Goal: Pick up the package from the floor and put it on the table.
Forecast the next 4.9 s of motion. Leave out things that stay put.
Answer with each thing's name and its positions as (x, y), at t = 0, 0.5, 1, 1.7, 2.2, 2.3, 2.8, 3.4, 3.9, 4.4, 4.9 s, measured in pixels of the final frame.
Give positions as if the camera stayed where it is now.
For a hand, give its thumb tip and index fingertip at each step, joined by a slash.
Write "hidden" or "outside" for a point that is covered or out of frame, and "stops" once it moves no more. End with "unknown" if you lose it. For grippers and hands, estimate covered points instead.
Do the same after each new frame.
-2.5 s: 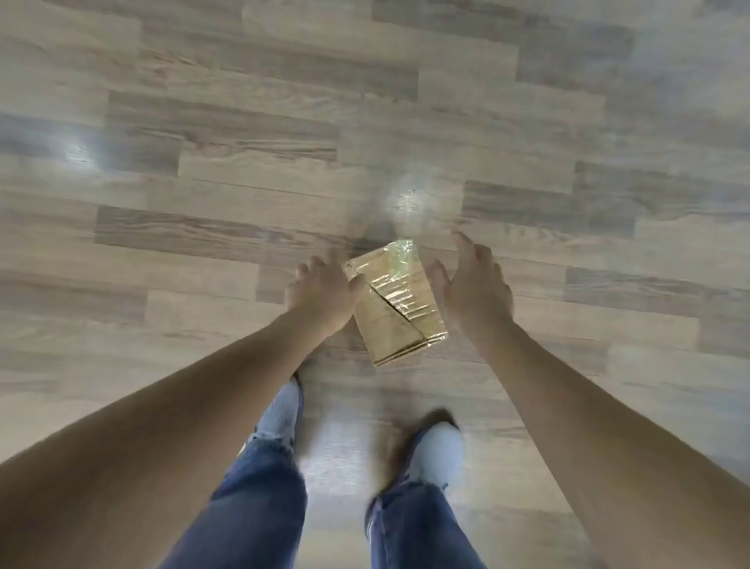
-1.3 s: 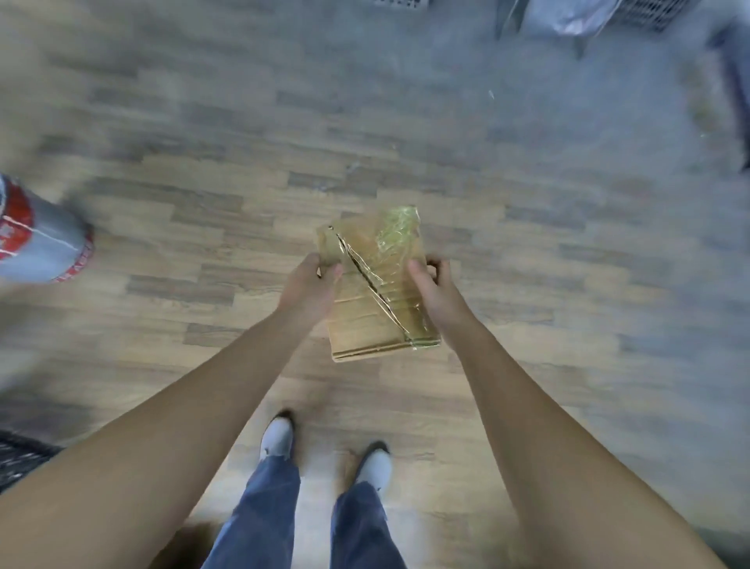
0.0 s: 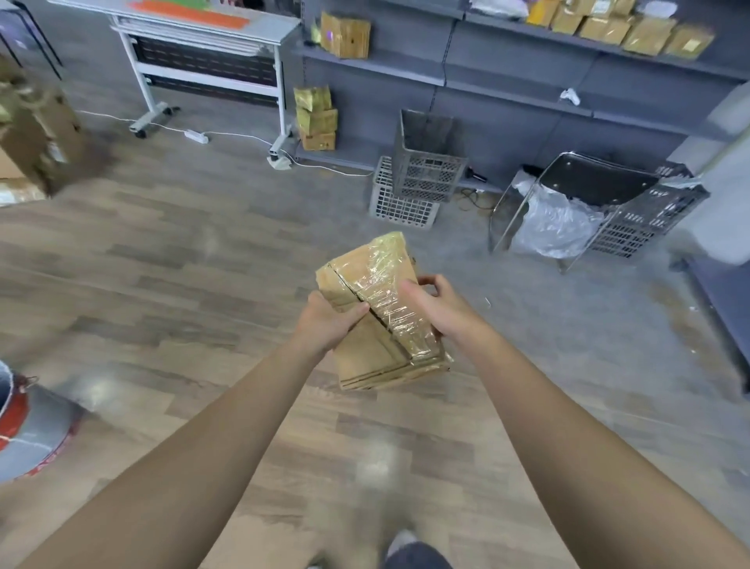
brown cardboard box with diagonal slit: (381, 311) (379, 173) (325, 117) (238, 56) (175, 20) (159, 16) (75, 3) (5, 8) outside outside outside
left hand: (369, 303)/(338, 301) (374, 163)/(346, 179) (328, 117)/(289, 124) (233, 54)/(209, 64) outside/(153, 27) outside/(137, 24) outside/(52, 9) outside outside outside outside
right hand: (400, 279)/(408, 284) (395, 143)/(397, 157) (334, 90)/(341, 102) (240, 25)/(248, 41) outside/(183, 9) outside/(164, 3) outside outside outside outside outside

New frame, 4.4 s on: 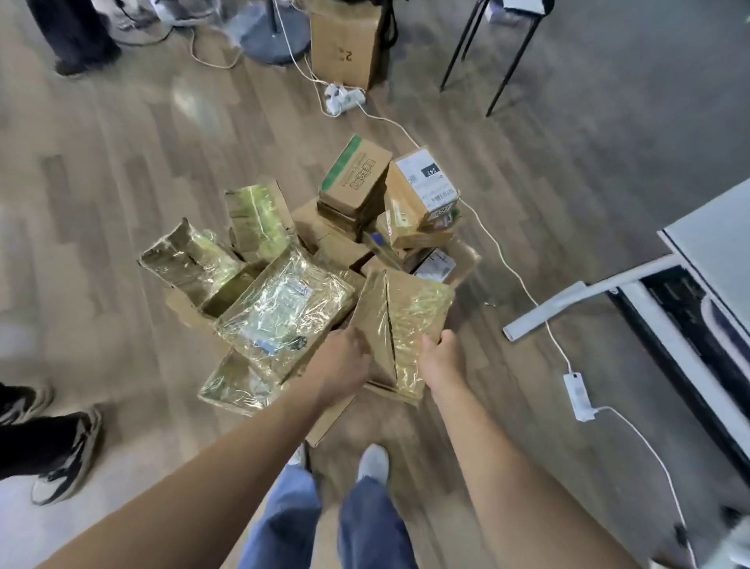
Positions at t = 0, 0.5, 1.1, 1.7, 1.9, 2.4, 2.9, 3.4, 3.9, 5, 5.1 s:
brown cardboard box with diagonal slit: (396, 332) (381, 328) stops
tape-wrapped box with white shipping label: (285, 312) (285, 312) (285, 306) (284, 311) (282, 280) (487, 219) outside outside outside outside outside
left hand: (371, 351)/(370, 352) (358, 356)/(354, 336) (303, 311)/(297, 292) (244, 348)/(198, 304) (212, 303)/(180, 286) (417, 222)/(397, 209) outside outside outside outside outside
right hand: (426, 337)/(427, 347) (404, 345)/(424, 333) (355, 300)/(360, 281) (329, 289)/(340, 270) (339, 259)/(350, 234) (618, 208)/(632, 217) outside outside outside outside outside

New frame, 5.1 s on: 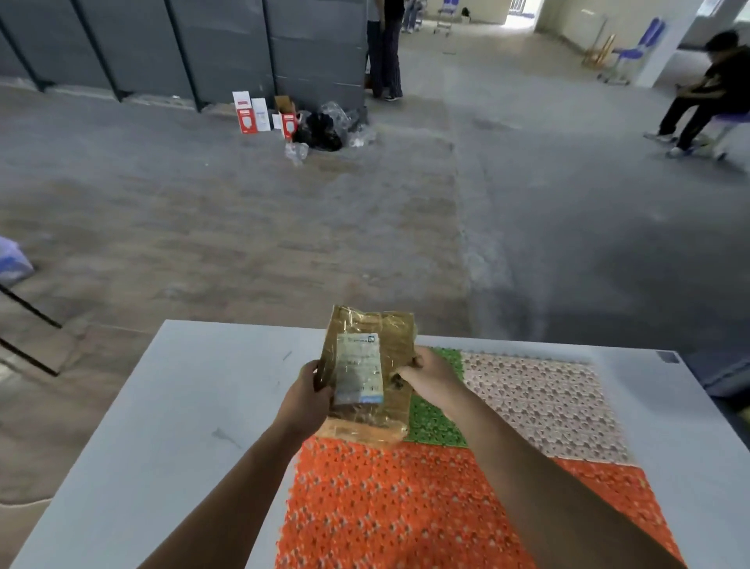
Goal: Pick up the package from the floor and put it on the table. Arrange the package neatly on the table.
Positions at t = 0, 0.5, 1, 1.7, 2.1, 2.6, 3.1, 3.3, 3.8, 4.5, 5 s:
left hand: (326, 393)/(324, 368) (318, 377)/(324, 353) (333, 377)/(335, 388) (317, 372)/(313, 388) (297, 384)/(292, 386) outside outside unknown
right hand: (395, 367)/(397, 356) (396, 365)/(408, 350) (404, 365)/(408, 366) (397, 364)/(407, 352) (369, 370)/(376, 349) (286, 533)/(284, 497) outside unknown

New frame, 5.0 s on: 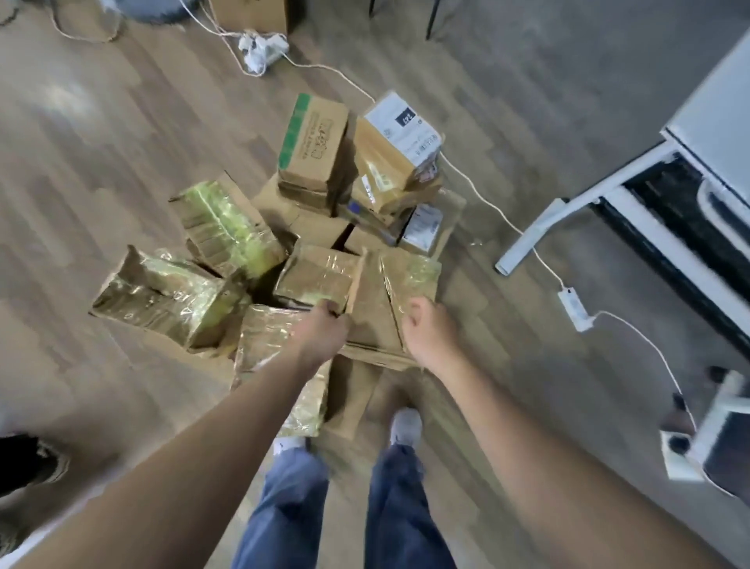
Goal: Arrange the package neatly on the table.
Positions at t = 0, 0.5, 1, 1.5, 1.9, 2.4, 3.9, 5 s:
brown cardboard box with diagonal slit: (390, 305) (397, 293) (679, 206) outside outside outside outside outside
left hand: (349, 316)/(342, 310) (383, 328)/(378, 308) (688, 253)/(714, 223) outside outside outside outside outside
right hand: (409, 314)/(407, 301) (439, 310)/(447, 296) outside outside outside outside outside outside

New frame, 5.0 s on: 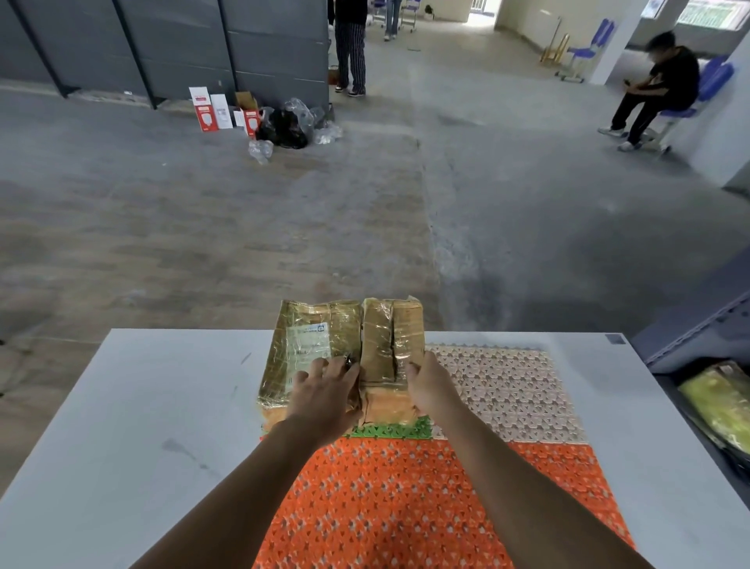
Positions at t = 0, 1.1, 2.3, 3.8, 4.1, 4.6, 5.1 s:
brown cardboard box with diagonal slit: (391, 358) (392, 359) (375, 364) (393, 363) (393, 362) (391, 363) (403, 368)
left hand: (366, 404)/(360, 357) (350, 407)/(353, 351) (266, 368)/(272, 359) (286, 359)/(291, 331) (262, 390)/(282, 363) (298, 377)/(268, 351) (299, 370)/(276, 351)
right hand: (410, 363)/(416, 361) (407, 365)/(412, 367) (398, 367)/(399, 375) (416, 373)/(418, 380) (414, 376)/(423, 375) (413, 374)/(421, 375) (426, 369)/(438, 378)

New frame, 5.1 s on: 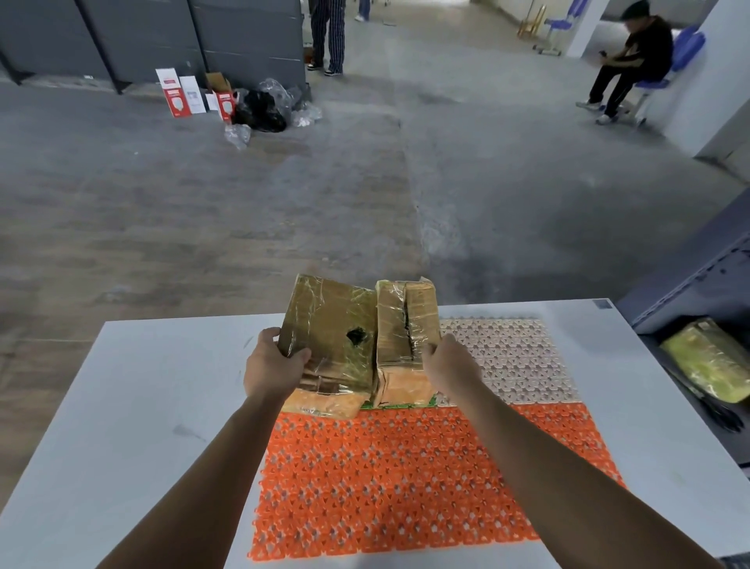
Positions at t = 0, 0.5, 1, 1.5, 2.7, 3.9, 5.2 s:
brown cardboard box with diagonal slit: (407, 341) (408, 333) (408, 333) (408, 333) (417, 341) (433, 340) (443, 377)
tape-wrapped box with white shipping label: (327, 344) (290, 329) (287, 315) (274, 335) (323, 342) stops
left hand: (305, 349)/(281, 332) (303, 356)/(296, 354) (269, 330)/(266, 312) (248, 336)/(200, 321) (375, 338)/(374, 313) (404, 360)/(395, 330) (295, 425)/(291, 391)
right hand: (429, 340)/(441, 349) (323, 333)/(336, 324) (304, 321)/(320, 331) (318, 318)/(331, 303) (418, 327)/(440, 303) (468, 335)/(473, 315) (340, 394)/(334, 362)

